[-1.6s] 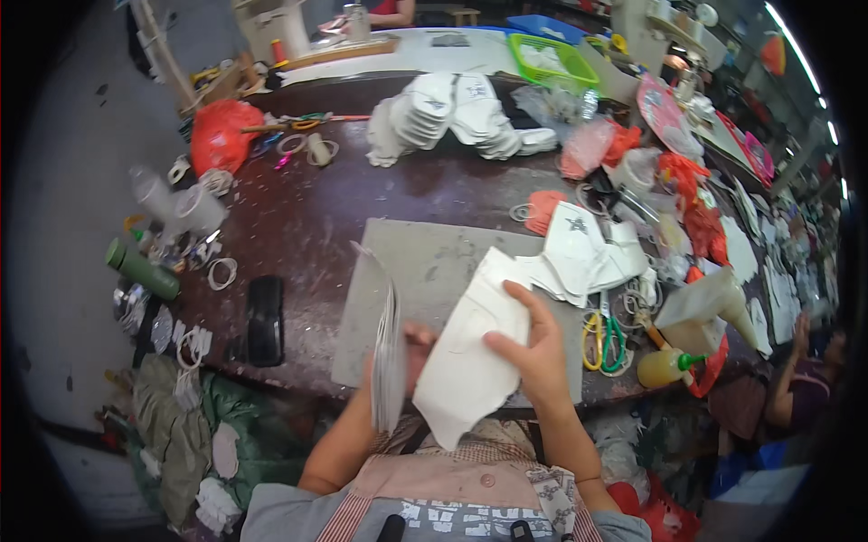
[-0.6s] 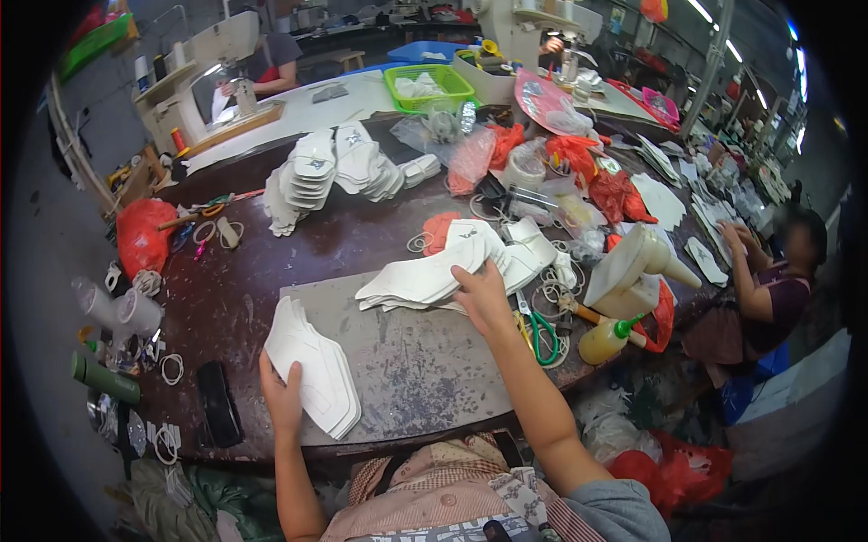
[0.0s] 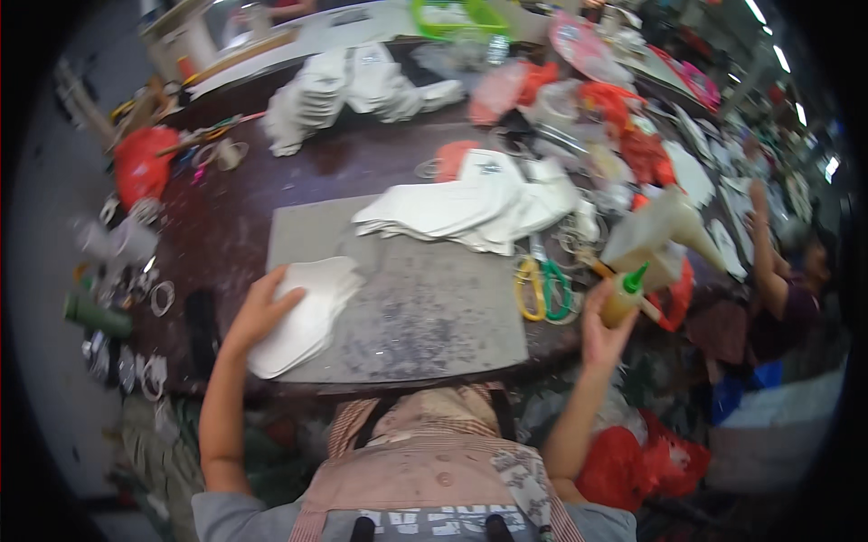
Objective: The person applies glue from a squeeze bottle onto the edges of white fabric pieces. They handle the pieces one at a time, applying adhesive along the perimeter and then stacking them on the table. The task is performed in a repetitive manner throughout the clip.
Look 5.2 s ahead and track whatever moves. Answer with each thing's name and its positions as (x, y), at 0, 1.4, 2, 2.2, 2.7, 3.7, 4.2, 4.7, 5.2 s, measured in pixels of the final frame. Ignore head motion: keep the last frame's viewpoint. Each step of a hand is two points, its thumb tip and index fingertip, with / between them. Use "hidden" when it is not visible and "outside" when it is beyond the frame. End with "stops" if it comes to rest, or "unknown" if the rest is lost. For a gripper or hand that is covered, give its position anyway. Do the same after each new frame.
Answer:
yellow glue squeeze bottle with green nozzle: (623, 299) (495, 302) (465, 273) (429, 265) (422, 267) (421, 267) (425, 281) (448, 308) (458, 331)
stack of white fabric pieces: (304, 316) (322, 334) stops
left hand: (301, 296)/(300, 273) (373, 383)/(381, 363) (375, 381)/(389, 362) (376, 381)/(390, 361) unknown
right hand: (638, 308)/(614, 283) (542, 298)/(518, 281) (525, 280)/(517, 240) (470, 249)/(465, 243) (458, 253)/(454, 249) (456, 253)/(453, 247) (454, 271)/(456, 260) (479, 302)/(484, 287) (498, 323)/(491, 303)

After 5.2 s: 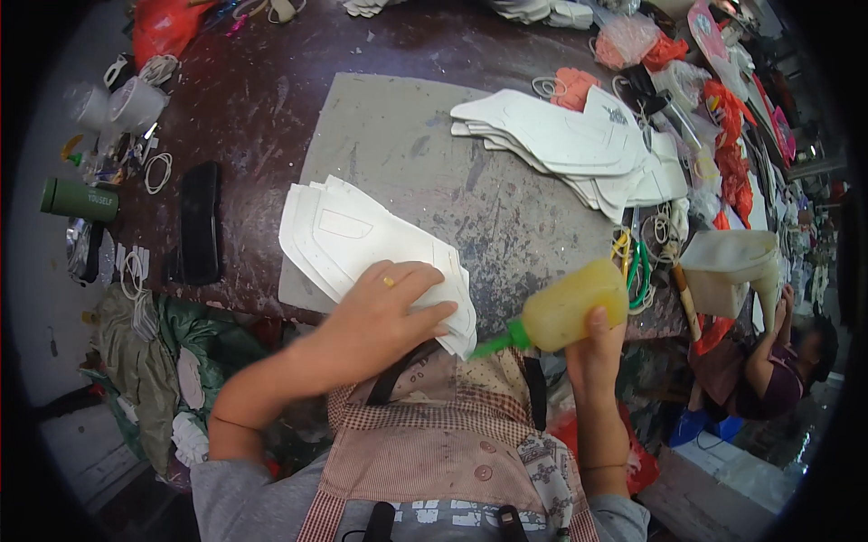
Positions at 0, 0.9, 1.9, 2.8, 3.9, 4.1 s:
yellow glue squeeze bottle with green nozzle: (570, 308) (636, 274) (537, 213) (558, 304) (553, 220) (535, 204)
white fabric piece: (384, 252) (418, 55) (402, 46) (402, 46) hidden hidden
left hand: (431, 335)/(453, 302) (402, 41)/(401, 29) (417, 302)/(419, 235) stops
right hand: (605, 307)/(587, 273) (664, 291)/(642, 251) (557, 199)/(548, 191) (576, 313)/(575, 279) (580, 213)/(568, 191) (560, 193)/(548, 184)

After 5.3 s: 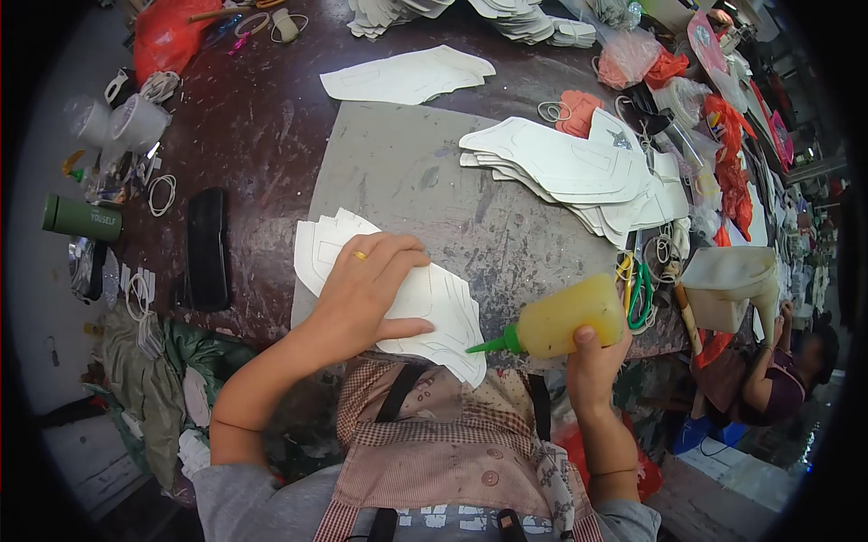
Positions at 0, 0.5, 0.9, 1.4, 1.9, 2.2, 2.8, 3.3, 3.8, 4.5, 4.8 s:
yellow glue squeeze bottle with green nozzle: (564, 318) (629, 304) (610, 295) (558, 247) (565, 280) (566, 308) (638, 302) (637, 304) (570, 271) (566, 310) (565, 334)
white fabric piece: (403, 293) (398, 80) (394, 80) (394, 80) (394, 80) (394, 80) hidden hidden hidden hidden hidden
white fabric piece: hidden (410, 295) (410, 295) (410, 295) (410, 295) (410, 295) (382, 116) (401, 78) (386, 82) stops
left hand: (424, 323)/(424, 265) (409, 65)/(413, 29) (406, 202)/(422, 163) (441, 327)/(442, 271) (438, 325)/(441, 273) (437, 325)/(438, 273) (374, 96)/(370, 63) (385, 91)/(383, 58) (438, 329)/(439, 280) (434, 331)/(435, 283) (433, 333)/(430, 283)
right hand: (578, 330)/(582, 297) (661, 318)/(640, 279) (642, 300)/(626, 270) (581, 238)/(568, 226) (583, 276)/(574, 255) (588, 308)/(580, 283) (665, 317)/(648, 283) (666, 318)/(648, 285) (594, 262)/(583, 249) (582, 306)/(576, 289) (583, 336)/(580, 308)

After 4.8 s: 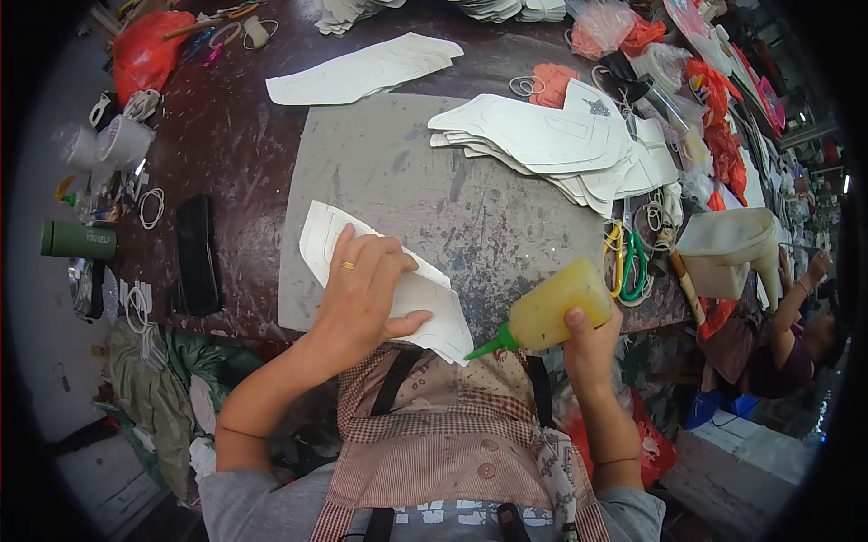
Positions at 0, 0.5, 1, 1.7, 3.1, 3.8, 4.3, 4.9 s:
yellow glue squeeze bottle with green nozzle: (555, 308) (575, 276) (567, 276) (640, 264) (544, 236) (544, 274) (585, 311) (567, 273)
white fabric piece: (399, 287) (394, 282) (392, 283) (344, 151) (348, 78) stops
left hand: (418, 316)/(408, 265) (419, 313)/(417, 255) (420, 314)/(417, 257) (313, 140)/(297, 127) (417, 312)/(417, 258) (414, 311)/(416, 252) (404, 292)/(400, 257) (399, 282)/(384, 233)
right hand: (572, 307)/(569, 279) (600, 277)/(593, 251) (589, 270)/(579, 249) (668, 272)/(637, 243) (566, 227)/(555, 212) (563, 271)/(557, 249) (616, 318)/(607, 278) (586, 272)/(582, 249)

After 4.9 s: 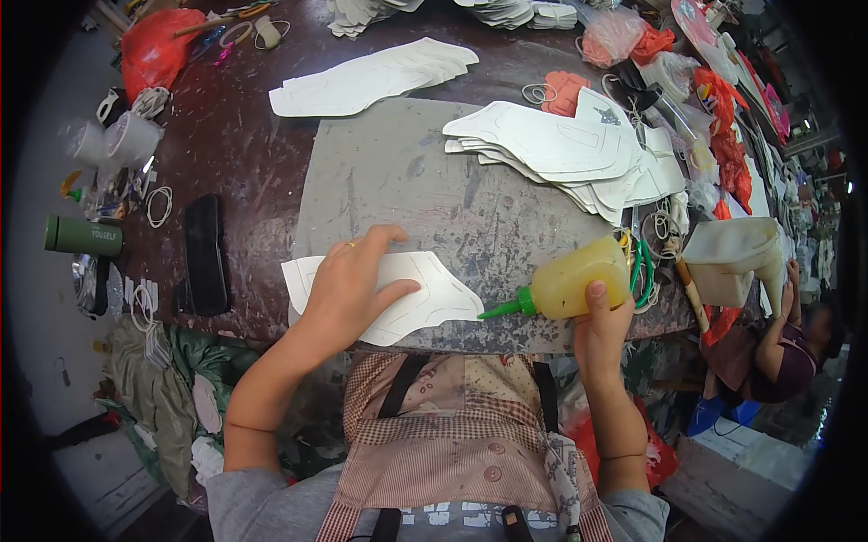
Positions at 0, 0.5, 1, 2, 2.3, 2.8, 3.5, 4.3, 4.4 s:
yellow glue squeeze bottle with green nozzle: (576, 280) (627, 280) (617, 272) (613, 258) (633, 271) (636, 274) (623, 269) (630, 274) (631, 273)
stack of white fabric pieces: (541, 142) (541, 142) (541, 142) (529, 141) (430, 177) (447, 302) (421, 274) (386, 255) (386, 255)
white fabric piece: (382, 293) (332, 169) (354, 85) stops
white fabric piece: hidden hidden hidden hidden hidden hidden (426, 282) (433, 288) (436, 312)
left hand: (411, 287)/(398, 238) (329, 147)/(308, 96) (359, 66)/(348, 46) (553, 148)/(553, 110) (395, 167)/(383, 130) (473, 355)/(479, 284) (456, 284)/(461, 221) (434, 285)/(450, 251) (447, 299)/(464, 260)
right hand: (596, 280)/(592, 257) (653, 287)/(630, 257) (647, 285)/(631, 253) (644, 274)/(625, 244) (659, 285)/(637, 250) (664, 286)/(639, 252) (657, 277)/(637, 245) (661, 282)/(635, 249) (662, 282)/(636, 250)

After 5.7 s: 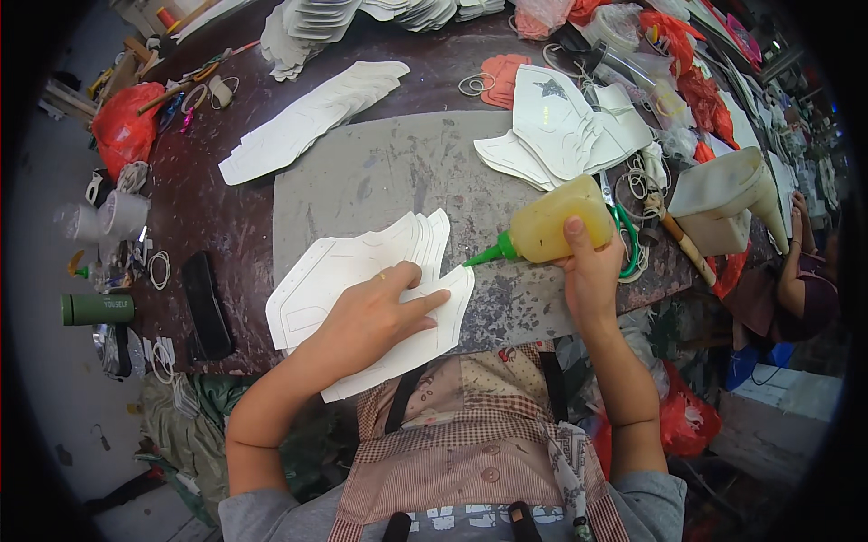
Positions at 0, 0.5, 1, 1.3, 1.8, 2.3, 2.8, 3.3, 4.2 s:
yellow glue squeeze bottle with green nozzle: (556, 222) (560, 275) (542, 312) (610, 237) (609, 234) (591, 235) (614, 257) (555, 248) (571, 287)
white fabric piece: (400, 339) (401, 336) (400, 339) (384, 342) (249, 157) stops
white fabric piece: hidden hidden hidden hidden (357, 285) (357, 285) (384, 315) (404, 346) (397, 332)
left hand: (427, 328)/(446, 299) (427, 327)/(448, 298) (429, 327)/(446, 297) (403, 339)/(397, 283) (245, 121)/(242, 104) (387, 284)/(374, 239) (391, 307)/(388, 276) (429, 342)/(440, 307) (427, 330)/(441, 293)
right hand: (573, 217)/(569, 202) (578, 280)/(578, 250) (565, 311)/(561, 277) (639, 244)/(613, 216) (641, 239)/(612, 210) (625, 241)/(602, 211) (649, 261)/(620, 228) (574, 245)/(569, 226) (590, 290)/(583, 261)

